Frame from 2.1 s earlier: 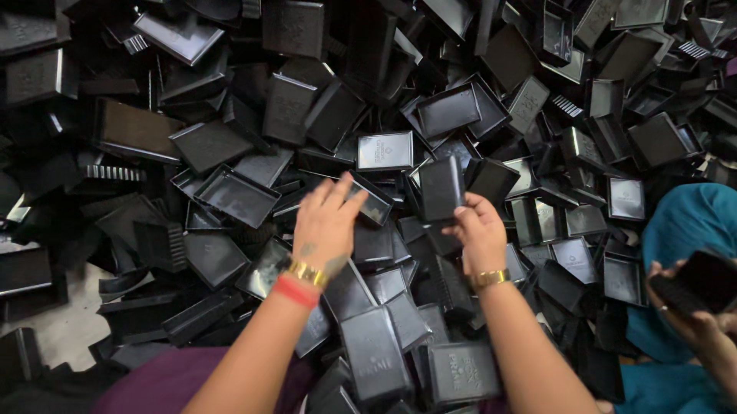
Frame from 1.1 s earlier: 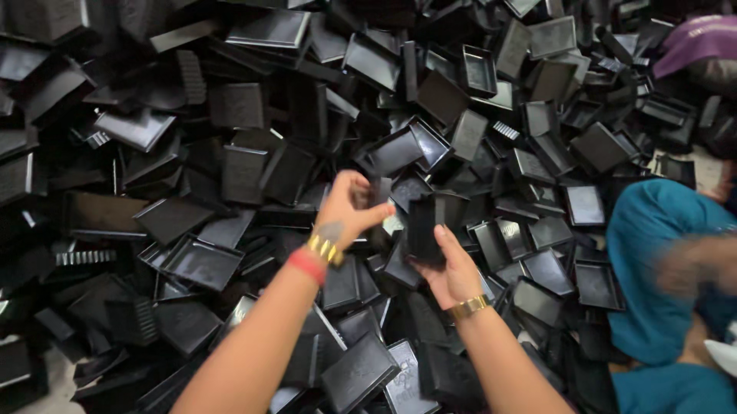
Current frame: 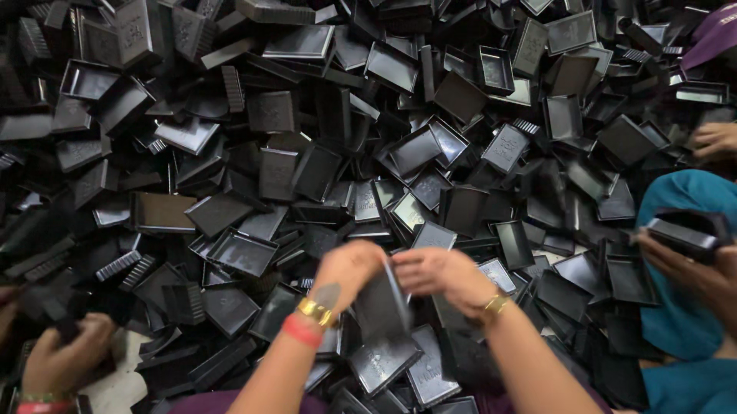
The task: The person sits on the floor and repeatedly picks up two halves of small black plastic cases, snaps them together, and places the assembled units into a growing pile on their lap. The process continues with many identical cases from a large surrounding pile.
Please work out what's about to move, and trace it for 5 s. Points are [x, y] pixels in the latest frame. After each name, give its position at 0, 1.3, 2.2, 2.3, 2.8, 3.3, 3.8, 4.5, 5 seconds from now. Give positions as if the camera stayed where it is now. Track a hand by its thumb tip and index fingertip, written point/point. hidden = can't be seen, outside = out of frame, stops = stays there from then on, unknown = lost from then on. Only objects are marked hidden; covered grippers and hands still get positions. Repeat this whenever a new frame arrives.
black ribbed case half: hidden [417, 230] [363, 261] [364, 260] [362, 303] [303, 379] stops
black plastic case half: hidden [408, 323] [385, 276] [385, 274] [406, 309] [343, 403] hidden hidden hidden
black ribbed case half: hidden hidden hidden hidden hidden hidden [452, 237] [404, 259] [401, 258]
black plastic case half: hidden hidden hidden hidden hidden hidden [355, 263] [344, 253] [383, 257]
left hand: [382, 257]/[386, 254] [368, 322]/[383, 262] [375, 283]/[349, 240] [376, 283]/[352, 242] [390, 278]/[378, 274] [344, 257]/[334, 251] [346, 258]/[340, 233] [353, 277]/[322, 241] [395, 265]/[379, 227]
right hand: [423, 261]/[400, 259] [448, 252]/[441, 225] [416, 292]/[407, 256] [415, 291]/[406, 256] [424, 306]/[408, 295] [428, 283]/[421, 247] [446, 251]/[458, 214] [418, 264]/[414, 241] [423, 270]/[415, 244]

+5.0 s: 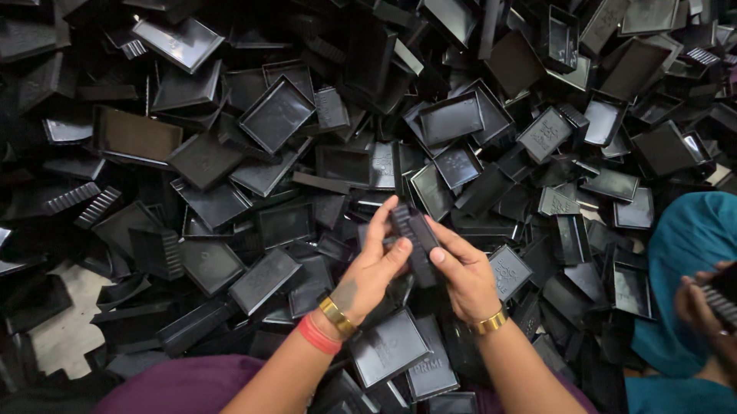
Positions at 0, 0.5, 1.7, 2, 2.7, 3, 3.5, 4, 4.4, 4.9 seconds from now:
black ribbed case half: [418, 239] [424, 241] [416, 248] [393, 251] [446, 391] stops
black plastic case half: [401, 236] [410, 245] [408, 254] [397, 257] [446, 393] stops
black ribbed case half: hidden hidden hidden hidden [446, 236] [441, 224] [411, 245] [416, 252] [494, 357] outside
black plastic case half: hidden hidden hidden hidden hidden [350, 206] [383, 227] [403, 250] [492, 354] hidden
left hand: [410, 246]/[395, 199] [412, 267]/[399, 203] [410, 248]/[387, 208] [389, 248]/[363, 232] [291, 216]/[291, 211] [336, 200]/[332, 180] [389, 244]/[378, 228] [417, 266]/[396, 210] [365, 229]/[357, 205] [395, 239]/[401, 239]
right hand: [435, 254]/[428, 223] [443, 257]/[434, 223] [418, 281]/[422, 234] [425, 269]/[413, 239] [459, 233]/[473, 204] [422, 245]/[471, 201] [427, 273]/[421, 234] [441, 284]/[430, 240] [489, 260]/[478, 284] [433, 276]/[438, 206]

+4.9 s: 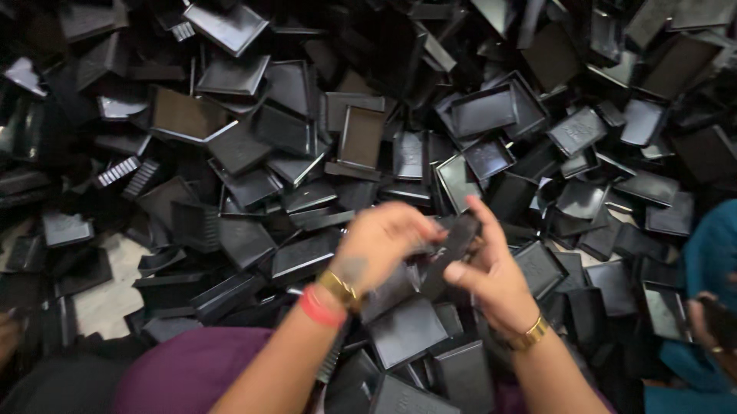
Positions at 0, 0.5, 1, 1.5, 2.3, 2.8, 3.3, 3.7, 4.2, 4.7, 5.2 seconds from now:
black ribbed case half: [451, 253] [456, 231] [459, 229] [457, 222] [439, 234] [464, 387] outside stops
black plastic case half: hidden [411, 217] [425, 245] [421, 235] [428, 239] [457, 389] hidden hidden hidden hidden hidden
black ribbed case half: hidden hidden hidden hidden hidden hidden hidden [474, 237] [470, 228] [436, 229] [389, 347]
black plastic case half: hidden hidden hidden hidden hidden hidden hidden [403, 226] [401, 229] [423, 233] [389, 347]
left hand: [423, 226]/[427, 227] [392, 199]/[393, 189] [432, 238]/[416, 186] [412, 218]/[393, 189] [423, 220]/[414, 194] [388, 214]/[389, 216] [319, 180]/[319, 182] [411, 242]/[401, 220] [411, 234]/[403, 191] [420, 228]/[396, 198] [427, 270]/[433, 264]
right hand: [457, 266]/[465, 198] [469, 236]/[452, 211] [467, 247]/[463, 208] [464, 252]/[470, 209] [437, 268]/[453, 217] [495, 361]/[442, 330] [492, 233]/[500, 214] [469, 230]/[488, 203] [462, 251]/[482, 208] [432, 265]/[442, 221] [488, 227]/[492, 212]

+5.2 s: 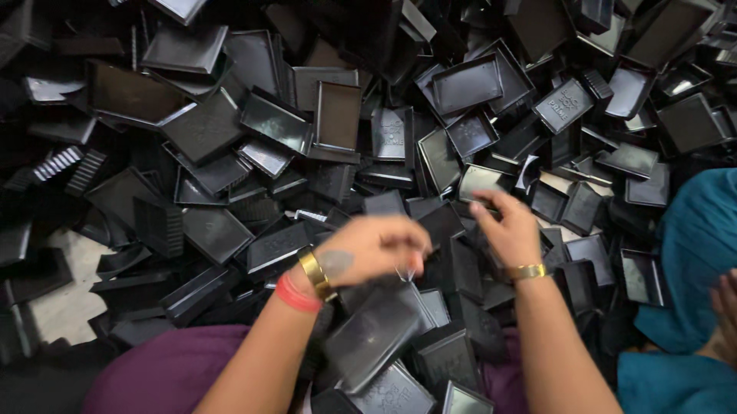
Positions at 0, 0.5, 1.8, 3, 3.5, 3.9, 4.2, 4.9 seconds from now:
black ribbed case half: [374, 334] [337, 301] hidden hidden hidden hidden hidden hidden
black plastic case half: [374, 334] [337, 301] hidden hidden hidden hidden hidden hidden
black ribbed case half: hidden hidden [479, 210] [404, 217] [474, 259] [415, 382] stops
black plastic case half: hidden hidden [378, 216] [401, 226] [469, 256] [415, 382] stops
left hand: [411, 256]/[417, 249] [301, 159]/[285, 151] [371, 220]/[375, 175] [380, 213]/[380, 196] [459, 296]/[447, 251] [409, 334]/[424, 310] [354, 196]/[337, 159] [331, 198]/[336, 170]
right hand: [471, 206]/[475, 191] [465, 207]/[482, 191] [473, 227]/[478, 206] [423, 258]/[431, 203] [538, 208]/[483, 231] [539, 182]/[497, 187] [414, 214]/[438, 165] [427, 186]/[452, 174]

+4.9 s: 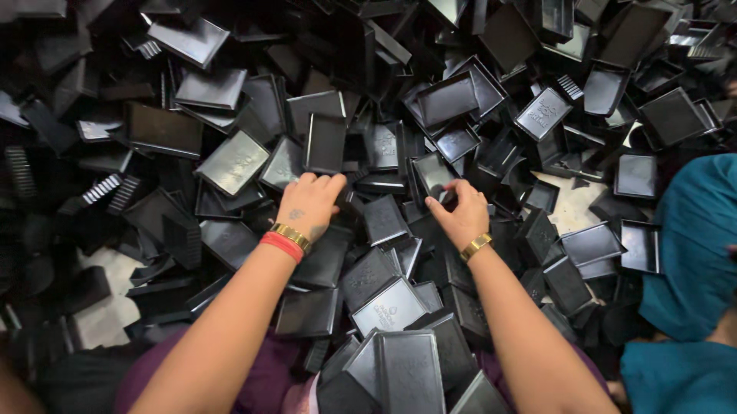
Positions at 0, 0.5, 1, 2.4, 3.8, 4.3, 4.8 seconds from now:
black ribbed case half: [443, 198] [392, 206] [395, 221] hidden hidden hidden hidden
black plastic case half: hidden [357, 195] [380, 226] hidden hidden hidden hidden
black ribbed case half: hidden hidden hidden hidden [422, 210] [475, 254] [472, 267]
black plastic case half: hidden hidden hidden hidden [417, 226] [465, 252] [465, 262]
left hand: [335, 209]/[338, 184] [373, 230]/[342, 167] [386, 247]/[369, 179] [384, 222]/[378, 191] [406, 210]/[391, 205] [455, 286]/[446, 238] [470, 304]/[458, 240]
right hand: [421, 192]/[444, 180] [421, 229]/[410, 210] [420, 246]/[410, 219] [465, 208]/[477, 199] [440, 224]/[442, 203] [537, 202]/[482, 216] [537, 201]/[492, 233]

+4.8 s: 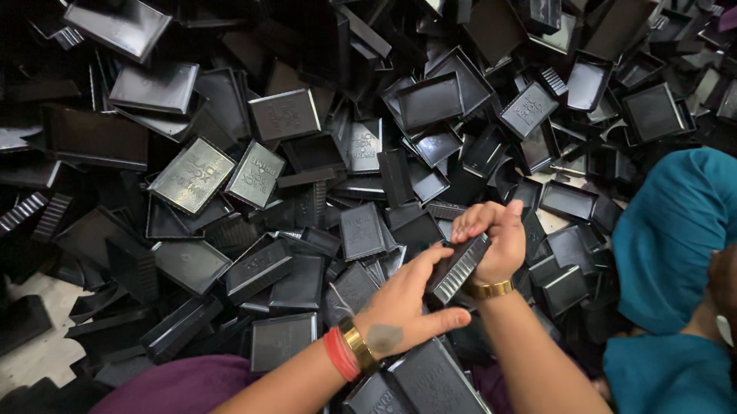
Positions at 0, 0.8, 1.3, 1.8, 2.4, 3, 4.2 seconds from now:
black ribbed case half: [458, 270] [358, 388] [358, 388] hidden hidden hidden hidden
black plastic case half: [450, 266] [358, 392] [358, 392] hidden hidden hidden hidden
black plastic case half: hidden [338, 187] [345, 213] [385, 196] [381, 253] hidden hidden
black ribbed case half: hidden hidden [449, 215] [416, 201] [387, 244] hidden hidden
left hand: [461, 317]/[446, 249] [322, 188]/[316, 174] [354, 231]/[346, 184] [391, 233]/[379, 184] [384, 221]/[359, 222] [305, 185]/[281, 153] [362, 215]/[335, 159]
right hand: [525, 204]/[479, 237] [441, 220]/[452, 214] [445, 236]/[455, 206] [421, 216]/[418, 186] [409, 254]/[394, 238] [452, 206]/[470, 191] [425, 240]/[430, 215]

